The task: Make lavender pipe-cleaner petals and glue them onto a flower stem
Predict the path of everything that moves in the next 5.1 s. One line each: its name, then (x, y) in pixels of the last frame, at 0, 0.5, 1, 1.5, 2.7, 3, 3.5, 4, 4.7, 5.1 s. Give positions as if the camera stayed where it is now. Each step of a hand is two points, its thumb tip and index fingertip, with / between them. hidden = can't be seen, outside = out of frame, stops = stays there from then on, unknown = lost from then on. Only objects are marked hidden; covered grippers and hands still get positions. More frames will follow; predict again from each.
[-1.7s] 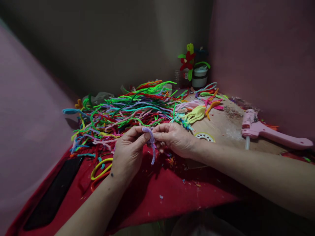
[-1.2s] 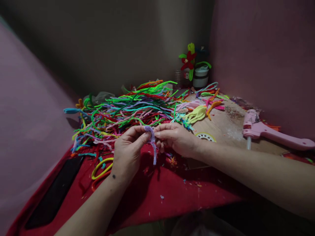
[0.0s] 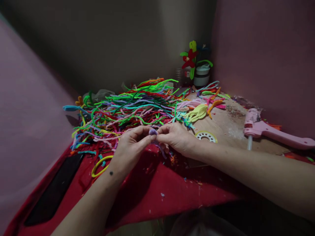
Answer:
short lavender pipe-cleaner petal: (154, 134) (155, 136) (157, 142) (158, 141) (158, 127) (157, 127) (160, 127) (162, 128) (161, 133) (165, 127)
left hand: (157, 136)/(157, 132) (158, 136)/(158, 138) (156, 135)/(156, 132) (154, 133)/(155, 135) (159, 134)/(158, 136) (159, 133)/(158, 130) (155, 133)/(157, 132) (155, 138)/(155, 142) (157, 142)/(161, 153) (150, 144)/(155, 144)
right hand: (156, 140)/(159, 144) (157, 140)/(159, 146) (147, 143)/(158, 149) (153, 145)/(161, 150) (158, 127)/(160, 131) (159, 131)/(160, 133) (159, 130)/(161, 134) (160, 133)/(164, 136) (161, 140)/(159, 146) (159, 136)/(164, 139)

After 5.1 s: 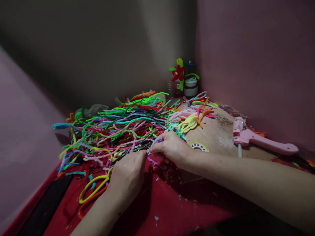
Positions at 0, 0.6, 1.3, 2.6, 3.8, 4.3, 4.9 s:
short lavender pipe-cleaner petal: (155, 143) (152, 141) (153, 134) (177, 114) (174, 110) (174, 110) hidden
left hand: (142, 161)/(148, 160) (145, 152)/(144, 162) (148, 146)/(144, 156) (175, 120)/(172, 129) (128, 112)/(133, 114) (144, 107)/(144, 110) (136, 118)/(137, 120)
right hand: (151, 151)/(156, 154) (148, 140)/(150, 149) (139, 187)/(150, 187) (143, 211)/(152, 206) (160, 161)/(169, 165) (160, 148)/(168, 157) (153, 108)/(149, 108)

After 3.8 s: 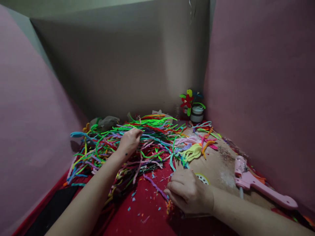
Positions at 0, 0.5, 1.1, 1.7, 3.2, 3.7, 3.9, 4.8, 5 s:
long lavender pipe cleaner: hidden hidden hidden (151, 131) (149, 137) (145, 149) (141, 151) (162, 148) (172, 157)
left hand: (141, 134)/(144, 134) (154, 129)/(154, 131) (146, 139)/(146, 140) (142, 141)/(144, 132) (144, 127)/(147, 127) (132, 132)/(134, 130) (127, 132)/(128, 132) (154, 150)/(156, 149) (170, 161)/(170, 160)
right hand: (168, 192)/(175, 197) (170, 181)/(176, 190) (163, 131)/(159, 130) (163, 131)/(162, 132) (175, 157)/(182, 161) (176, 170)/(180, 173) (174, 172)/(181, 174) (178, 155)/(174, 150) (175, 156)/(173, 160)

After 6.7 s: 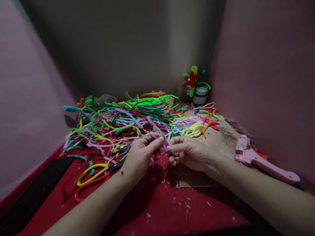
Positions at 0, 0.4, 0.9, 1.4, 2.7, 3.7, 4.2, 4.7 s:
long lavender pipe cleaner: (157, 136) (156, 136) (164, 140) (166, 131) (169, 134) (183, 135) (179, 134) (185, 131)
scissors with yellow and orange handles: (102, 175) (102, 175) (102, 175) (102, 175) (102, 175) (101, 179) (105, 178) (134, 181)
left hand: (164, 139)/(165, 141) (165, 139)/(165, 145) (158, 133)/(162, 137) (142, 125)/(147, 124) (148, 127)/(150, 128) (125, 159)/(127, 150) (104, 178)/(106, 176) (139, 183)/(150, 167)
right hand: (168, 151)/(171, 147) (167, 151)/(171, 149) (169, 141)/(174, 142) (176, 130)/(181, 130) (180, 125)/(182, 125) (170, 142)/(171, 138) (170, 141)/(172, 139) (175, 136)/(173, 134)

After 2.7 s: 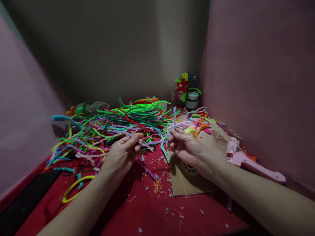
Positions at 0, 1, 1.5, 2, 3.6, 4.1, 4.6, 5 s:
long lavender pipe cleaner: (161, 141) (174, 142) (170, 142) (175, 138) (177, 141) (174, 144) (174, 144) (172, 139)
scissors with yellow and orange handles: (84, 190) (86, 195) (93, 192) (120, 195) (113, 193) (91, 196) stops
left hand: (139, 135)/(142, 136) (115, 171)/(118, 160) (92, 192)/(95, 190) (129, 196)/(141, 178) (103, 202)/(119, 187) unknown
right hand: (171, 132)/(173, 132) (161, 150)/(162, 145) (161, 149)/(163, 147) (165, 144)/(164, 142) (159, 157)/(158, 154) (160, 155)/(158, 152) (158, 159)/(160, 156) (166, 142)/(163, 146)

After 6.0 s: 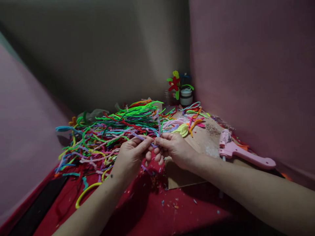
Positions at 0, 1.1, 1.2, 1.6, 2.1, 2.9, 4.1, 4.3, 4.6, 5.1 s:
long lavender pipe cleaner: (153, 141) (148, 145) (146, 141) (143, 143) (143, 141) (144, 144) (147, 147) stops
left hand: (152, 140)/(153, 143) (151, 147)/(151, 149) (153, 148)/(153, 149) (150, 145)/(150, 149) (149, 144)/(149, 145) (152, 147)/(150, 148) (152, 147)/(150, 149) (151, 145)/(149, 146) (151, 146)/(149, 148) (152, 148)/(150, 151)
right hand: (153, 139)/(156, 145) (148, 159)/(152, 166) (148, 160)/(153, 166) (152, 152)/(152, 154) (152, 152)/(155, 152) (154, 152)/(155, 151) (152, 152)/(153, 155) (153, 153)/(154, 153) (153, 152)/(154, 153) (153, 152)/(156, 156)

